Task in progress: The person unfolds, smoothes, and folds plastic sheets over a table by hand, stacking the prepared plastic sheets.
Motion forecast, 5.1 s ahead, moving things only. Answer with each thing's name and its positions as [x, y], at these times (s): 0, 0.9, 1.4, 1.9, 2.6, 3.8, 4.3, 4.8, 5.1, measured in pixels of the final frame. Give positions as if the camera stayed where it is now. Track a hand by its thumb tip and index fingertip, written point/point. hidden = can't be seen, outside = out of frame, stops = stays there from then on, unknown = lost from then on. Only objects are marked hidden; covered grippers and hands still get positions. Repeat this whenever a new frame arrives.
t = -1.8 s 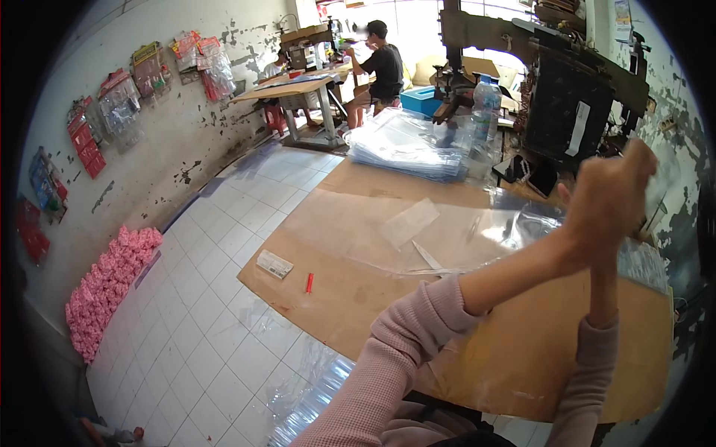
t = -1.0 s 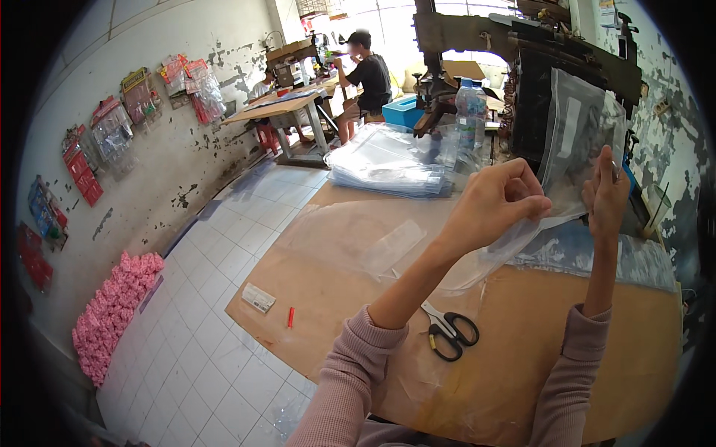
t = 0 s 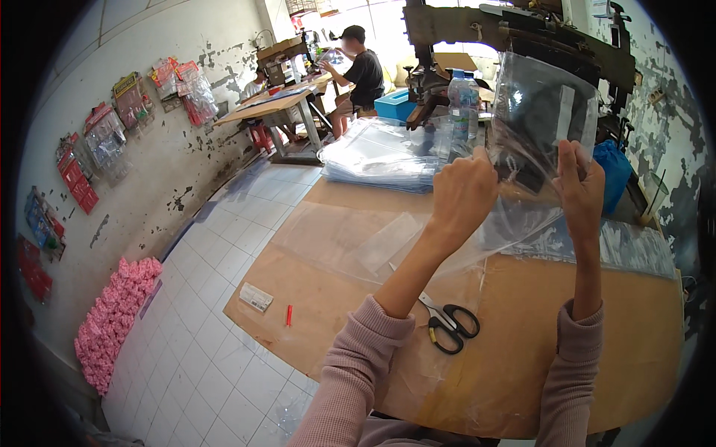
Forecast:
long clear plastic sheet: [529, 192] [529, 192] [543, 203] [552, 198] [549, 206] [567, 345] [573, 334] [591, 342] [586, 330]
long clear plastic sheet: [352, 240] [358, 238] [356, 237] [365, 237] [376, 240] [363, 271] [358, 262] [373, 263] [364, 265]
left hand: [482, 165]/[477, 165] [483, 159]/[477, 162] [524, 183]/[518, 186] [536, 199]/[525, 193] [543, 250]/[541, 254] [176, 316]/[174, 316] [443, 306]/[460, 266] [493, 295]/[496, 266] [483, 283]/[491, 272]
right hand: [564, 140]/[564, 169] [566, 138]/[562, 160] [576, 155]/[564, 174] [590, 155]/[576, 173] [572, 160]/[560, 183] [679, 301]/[674, 311] [678, 320]/[674, 323] unknown

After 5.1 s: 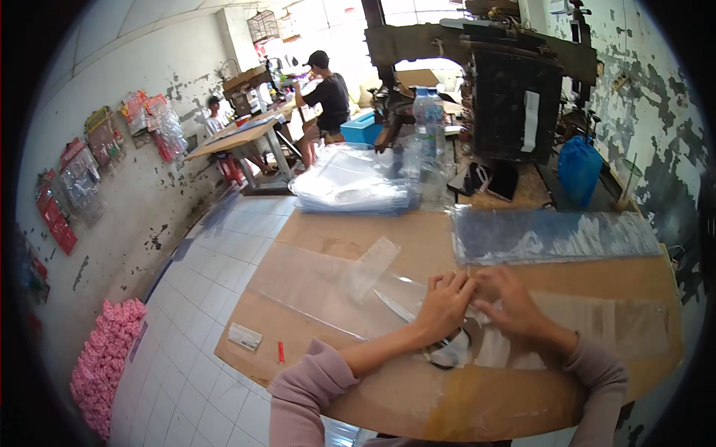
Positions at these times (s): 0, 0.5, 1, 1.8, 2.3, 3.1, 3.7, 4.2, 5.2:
long clear plastic sheet: [576, 322] [572, 320] [572, 320] [559, 332] [586, 338] [598, 362] [563, 397] [608, 367] [532, 339]
long clear plastic sheet: [347, 296] [345, 300] [348, 298] [343, 288] [337, 317] [323, 353] [320, 342] [293, 353] [364, 356]
left hand: [466, 296]/[472, 285] [449, 295]/[444, 290] [439, 292]/[436, 284] [448, 275]/[434, 282] [458, 291]/[441, 294] [441, 422]/[454, 409] [388, 386]/[401, 385] [298, 362]/[301, 361] [465, 307]/[463, 315]
right hand: [484, 301]/[489, 276] [477, 304]/[487, 302] [480, 302]/[491, 305] [450, 350]/[452, 349] [498, 331]/[512, 320] [486, 431]/[479, 423] [550, 386]/[548, 387] [646, 302]/[644, 296] [533, 233]/[530, 255]

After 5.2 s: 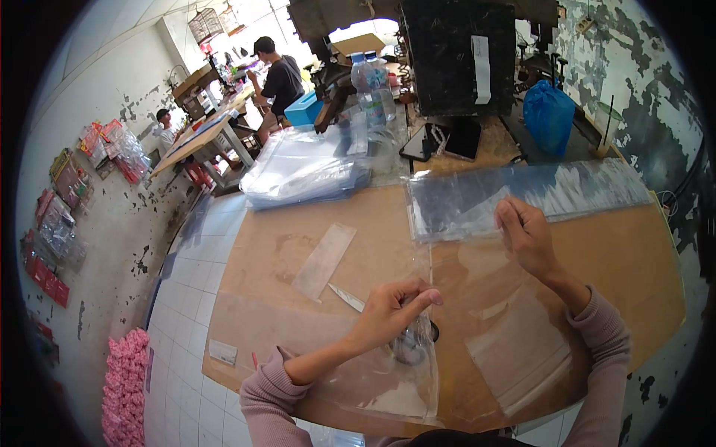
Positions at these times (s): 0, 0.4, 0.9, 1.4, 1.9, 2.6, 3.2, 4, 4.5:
long clear plastic sheet: [512, 324] [513, 330] [500, 336] [450, 318] [428, 355] [531, 205] [512, 210] [526, 197] [526, 197]
long clear plastic sheet: [330, 358] [330, 357] [324, 352] [289, 335] [277, 299] [318, 304] [352, 293] [361, 324] [340, 316]
left hand: [431, 294]/[432, 301] [432, 295]/[433, 298] [433, 278]/[438, 288] [339, 198]/[367, 206] [263, 185]/[292, 171] [407, 218]/[408, 215] [441, 256]/[445, 245] [491, 276]/[484, 254] [490, 297]/[481, 290]
right hand: [502, 201]/[502, 227] [502, 202]/[501, 227] [474, 245]/[479, 249] [504, 403]/[494, 393] [535, 426]/[535, 417] [626, 185]/[634, 177] [590, 179]/[595, 187] [482, 306]/[477, 307] [497, 294]/[494, 295]

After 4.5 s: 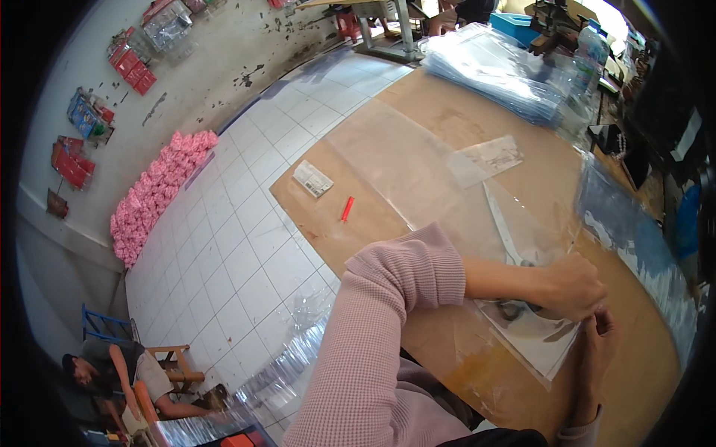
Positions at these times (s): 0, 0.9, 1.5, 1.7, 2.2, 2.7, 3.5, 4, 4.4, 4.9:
long clear plastic sheet: [459, 218] [508, 250] [500, 242] [515, 262] [487, 231] [558, 316] [600, 296] [581, 307] [669, 280] [591, 275]
long clear plastic sheet: hidden hidden hidden hidden hidden [399, 181] [432, 158] [414, 166] [450, 186] [468, 159]
left hand: [588, 307]/[586, 295] [591, 301]/[591, 280] [594, 289]/[587, 273] [597, 287]/[587, 269] [601, 247]/[586, 235] [639, 394]/[657, 355] unknown
right hand: [589, 310]/[585, 308] [603, 309]/[592, 315] [524, 381]/[519, 385] [515, 409]/[495, 418] outside [584, 421]/[569, 416] unknown

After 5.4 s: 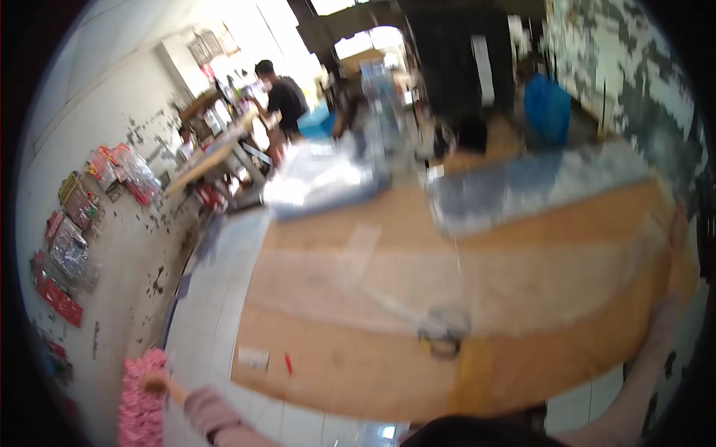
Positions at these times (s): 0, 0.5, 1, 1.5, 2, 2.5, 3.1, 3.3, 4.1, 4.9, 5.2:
long clear plastic sheet: [559, 285] [554, 278] [569, 284] [582, 298] [593, 286] [593, 271] [615, 276] [630, 279] [678, 281] [562, 254] [550, 243]
long clear plastic sheet: [341, 285] [346, 282] [360, 281] [362, 290] [361, 303] [370, 309] [321, 308] [325, 307] [242, 328] [367, 276] [376, 267]
left hand: [146, 342]/[143, 349] [256, 298]/[248, 273] [453, 287]/[454, 246] [466, 283]/[456, 266] [468, 311]/[464, 305] [462, 329]/[473, 309] [435, 377]/[457, 365] [431, 386]/[451, 375] [218, 336]/[215, 334] [481, 222]/[485, 228] [448, 198]/[457, 206]
right hand: [662, 185]/[654, 191] [684, 209]/[672, 202] [697, 219]/[690, 207] unknown

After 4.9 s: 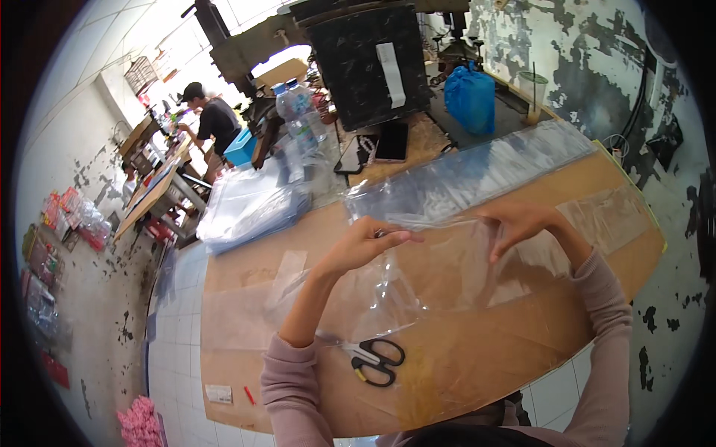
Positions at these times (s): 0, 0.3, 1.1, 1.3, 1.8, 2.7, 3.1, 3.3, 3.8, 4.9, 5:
long clear plastic sheet: [503, 255] [489, 243] [476, 180] [471, 180] [480, 186] stops
long clear plastic sheet: [302, 307] [308, 297] [294, 291] [302, 290] [339, 319] [338, 313] [322, 293] [313, 281] [318, 301] [370, 195] [374, 190]
left hand: [411, 233]/[417, 237] [372, 213]/[384, 219] [364, 205]/[357, 206] [358, 191]/[351, 196] [424, 229]/[420, 235] [424, 272]/[418, 255] [378, 209]/[371, 216] [359, 187]/[352, 199] [381, 183]/[374, 208] [352, 183]/[359, 177] [348, 179]/[358, 173]
right hand: [496, 261]/[480, 234] [577, 246]/[571, 226] [551, 149]/[559, 153] [551, 138]/[554, 136] [433, 278]/[427, 277] [445, 261]/[442, 269] [450, 304]/[452, 310] [444, 335]/[446, 348] [533, 353]/[523, 323] [408, 145]/[391, 161] [424, 130]/[398, 147]

